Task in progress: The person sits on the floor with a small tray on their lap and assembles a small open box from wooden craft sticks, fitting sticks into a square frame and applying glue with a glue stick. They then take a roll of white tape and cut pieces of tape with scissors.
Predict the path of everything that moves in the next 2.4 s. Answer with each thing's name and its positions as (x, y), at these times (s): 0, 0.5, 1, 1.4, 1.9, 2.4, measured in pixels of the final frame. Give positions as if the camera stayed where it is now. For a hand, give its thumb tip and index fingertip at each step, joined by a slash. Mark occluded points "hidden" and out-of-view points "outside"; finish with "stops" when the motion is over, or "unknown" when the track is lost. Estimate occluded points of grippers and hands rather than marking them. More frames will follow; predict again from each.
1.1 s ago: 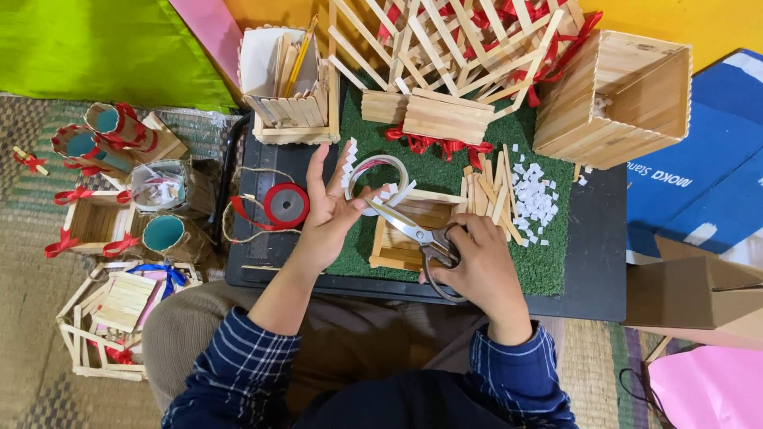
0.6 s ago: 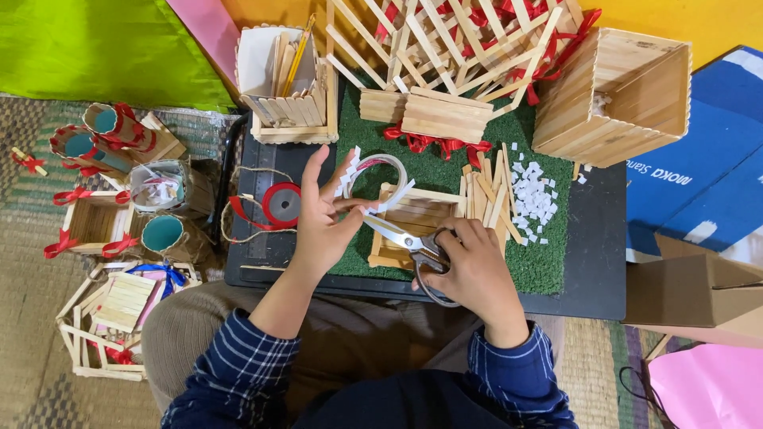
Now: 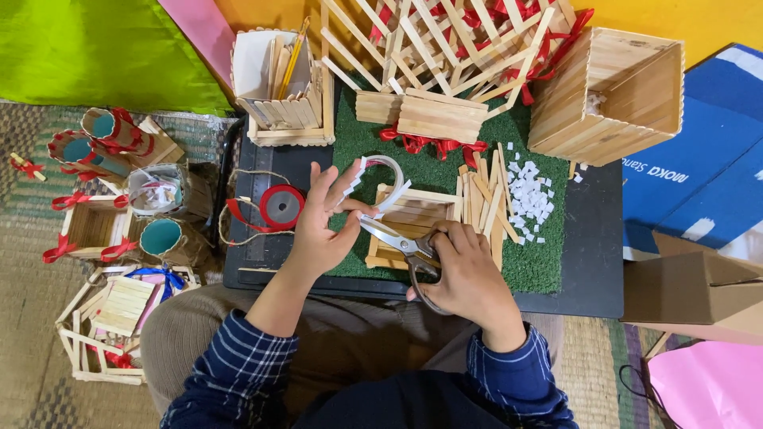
roll of white tape: (374, 184) (375, 183) (374, 181) (384, 173) (393, 180) (360, 168)
metal scissors with dark handles: (410, 248) (414, 253) (472, 218) (456, 225) (449, 230) (469, 214)
left hand: (356, 213)/(331, 161) (357, 221)/(325, 160) (373, 203)/(371, 202) (378, 200)/(371, 198) (384, 206)/(380, 206) (370, 188)/(363, 192)
right hand: (406, 293)/(432, 254) (404, 313)/(434, 261) (440, 264)/(484, 233) (427, 289)/(464, 231) (428, 291)/(457, 245) (441, 259)/(478, 235)

